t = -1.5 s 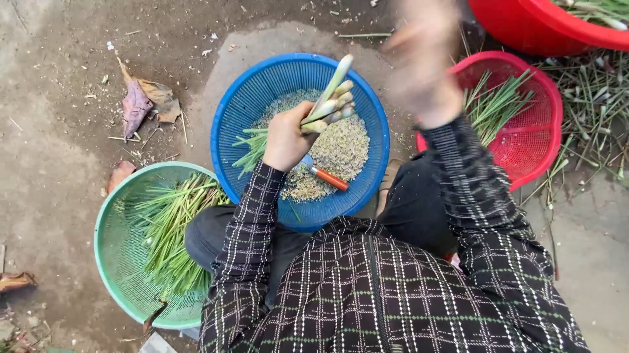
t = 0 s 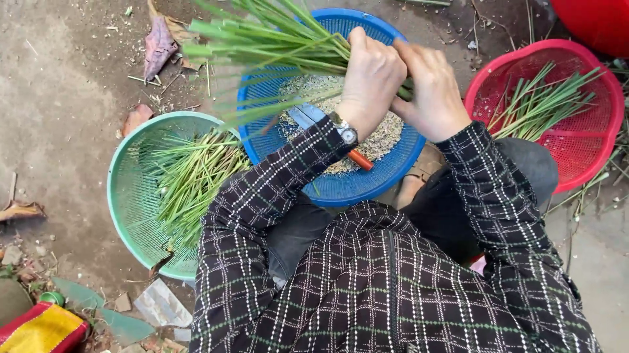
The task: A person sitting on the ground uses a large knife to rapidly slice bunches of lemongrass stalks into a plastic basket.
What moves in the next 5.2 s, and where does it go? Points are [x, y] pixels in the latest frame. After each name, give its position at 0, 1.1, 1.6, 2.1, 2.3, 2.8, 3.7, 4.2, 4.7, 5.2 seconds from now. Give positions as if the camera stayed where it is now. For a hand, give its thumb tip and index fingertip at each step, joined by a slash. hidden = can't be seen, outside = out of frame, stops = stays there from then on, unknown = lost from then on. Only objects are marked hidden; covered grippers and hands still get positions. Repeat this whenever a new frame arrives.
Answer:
bunch of lemongrass stalks: [319, 53] [321, 31] [400, 43] [296, 105] [291, 116] [332, 102] [347, 82] [358, 121] [368, 121] [368, 115]
left hand: [379, 53]/[373, 65] [367, 62]/[400, 40] [317, 72]/[328, 65] [358, 115]/[366, 30] [336, 138]/[340, 113] [347, 123]/[353, 106] [364, 97]/[354, 66] [380, 133]/[381, 120] [389, 138]/[383, 133] [395, 124]/[390, 80]
right hand: [389, 95]/[404, 32] [364, 96]/[365, 82] [358, 75]/[361, 69] [354, 108]/[361, 93] [357, 101]/[360, 96] [362, 106]/[376, 42] [388, 60]/[405, 50] [371, 82]/[387, 70] [359, 96]/[378, 43] [371, 79]/[374, 69]

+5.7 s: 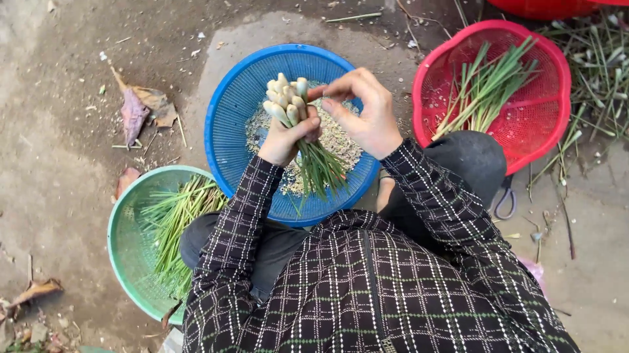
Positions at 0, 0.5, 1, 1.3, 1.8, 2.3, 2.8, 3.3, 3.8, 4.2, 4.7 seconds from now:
bunch of lemongrass stalks: [305, 139] [309, 144] [293, 126] [266, 116] [267, 132] [227, 143] [232, 164] [251, 187] [251, 184] [266, 193] [259, 191]
large knife with orange handle: [294, 157] [294, 157] [294, 157] [294, 157] [294, 154] [294, 153] [292, 154] [281, 143] [278, 144] [286, 136] [287, 141]
left hand: [321, 120]/[312, 112] [328, 136]/[322, 125] [299, 101]/[295, 87] [256, 86]/[257, 78] [276, 101]/[272, 96] [265, 113]/[253, 104] [265, 147]/[257, 137] [279, 164]/[271, 154] [275, 170]/[269, 159] [286, 177]/[283, 164] [277, 175]/[277, 166]
right hand: [318, 104]/[323, 86] [312, 111]/[319, 100] [296, 109]/[313, 56] [299, 143]/[299, 127] [292, 162]/[287, 153] [318, 176]/[324, 160] [312, 167]/[320, 173] [315, 170]/[314, 180] [308, 171]/[309, 178] [310, 162]/[312, 175] [306, 177]/[316, 178]

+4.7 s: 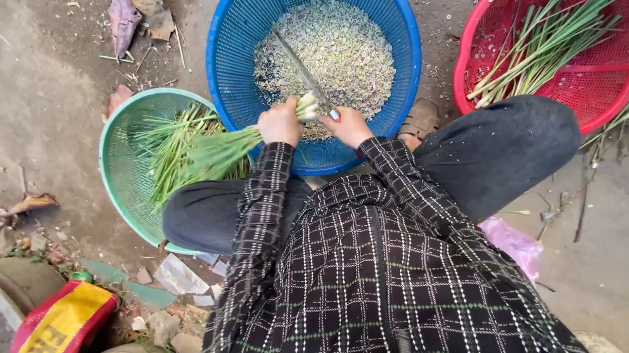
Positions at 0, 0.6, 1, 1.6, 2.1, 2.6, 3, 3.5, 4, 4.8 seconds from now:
bunch of lemongrass stalks: [265, 129] [268, 136] [275, 133] [270, 121] [290, 138] [269, 129] [285, 136] [260, 130] [259, 135] [283, 149]
large knife with orange handle: [309, 78] [305, 82] [309, 87] [294, 95] [306, 82] [294, 97] [297, 88] [302, 91] [293, 102] [323, 61]
left hand: [288, 113]/[289, 102] [295, 123]/[294, 111] [296, 120]/[292, 104] [288, 114]/[280, 103] [305, 123]/[298, 113] [288, 118]/[283, 109] [304, 129]/[300, 115] [285, 118]/[284, 112] [281, 121]/[278, 113] [313, 131]/[310, 116]
right hand: [323, 123]/[333, 126] [328, 127]/[337, 128] [332, 126]/[337, 125] [322, 134]/[330, 137] [328, 125]/[330, 126] [322, 133]/[330, 138] [323, 129]/[326, 134] [324, 130]/[330, 134] [320, 134]/[327, 138] [312, 102]/[326, 101]

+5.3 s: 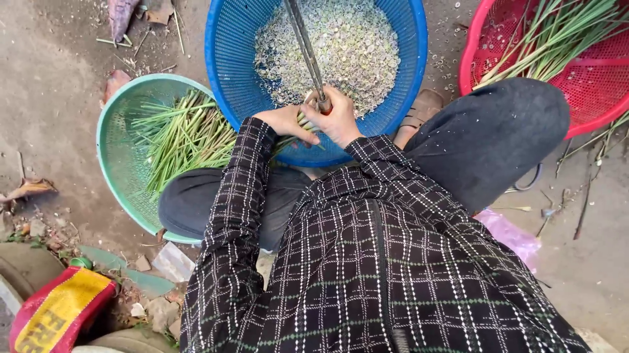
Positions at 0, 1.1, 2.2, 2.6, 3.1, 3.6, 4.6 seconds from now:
bunch of lemongrass stalks: [287, 135] [257, 120] [280, 135] [269, 129] [262, 115] [281, 128] [251, 119]
large knife with orange handle: [308, 55] [290, 90] [291, 76] [301, 74] [282, 92] [286, 78] [295, 77]
left hand: [318, 140]/[315, 119] [284, 105]/[276, 93] [300, 120]/[295, 109] [293, 112]/[287, 99] [285, 107]/[278, 98] [309, 121]/[300, 108] [276, 103]/[271, 86]
right hand: [302, 108]/[310, 99] [311, 122]/[329, 131] [321, 119]/[326, 115] [328, 112]/[332, 108] [312, 123]/[317, 125] [315, 115]/[323, 113] [319, 113]/[326, 117]

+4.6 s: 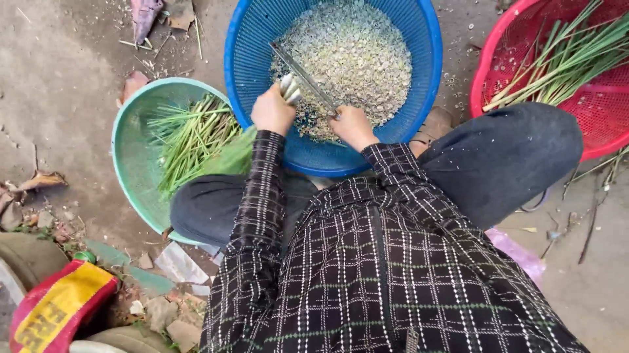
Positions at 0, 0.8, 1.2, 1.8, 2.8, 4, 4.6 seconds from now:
bunch of lemongrass stalks: [263, 123] [262, 126] [286, 141] [307, 134] [280, 122] [252, 121] [270, 138]
large knife with orange handle: [309, 82] [299, 94] [311, 86] [311, 63] [308, 95] [317, 79] [303, 92]
left hand: [289, 108]/[285, 90] [290, 115]/[290, 106] [316, 125]/[312, 115] [328, 147]/[325, 130] [304, 108]/[296, 96] [277, 105]/[278, 94] [293, 124]/[293, 117]
right hand: [330, 119]/[337, 123] [327, 124]/[330, 125] [338, 124]/[339, 123] [314, 110]/[322, 106] [330, 123]/[339, 133] [331, 117]/[338, 123] [332, 128]/[340, 129]

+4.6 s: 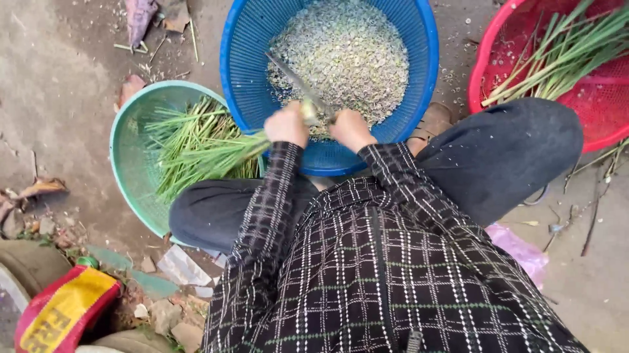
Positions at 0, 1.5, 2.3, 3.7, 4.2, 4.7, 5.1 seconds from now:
bunch of lemongrass stalks: [271, 135] [280, 137] [287, 133] [294, 139] [301, 135] [278, 114] [291, 125]
large knife with orange handle: [305, 89] [308, 90] [319, 56] [310, 80] [318, 70] [304, 92] [311, 78]
left hand: [295, 121]/[295, 115] [307, 125]/[305, 113] [320, 128]/[310, 105] [324, 126]/[320, 115] [314, 117]/[311, 109] [300, 103]/[294, 98] [310, 107]/[304, 99]
right hand: [333, 126]/[342, 127] [333, 124]/[341, 131] [317, 108]/[321, 103] [333, 121]/[338, 121] [331, 120]/[335, 123] [328, 126]/[331, 126] [331, 118]/[332, 123]

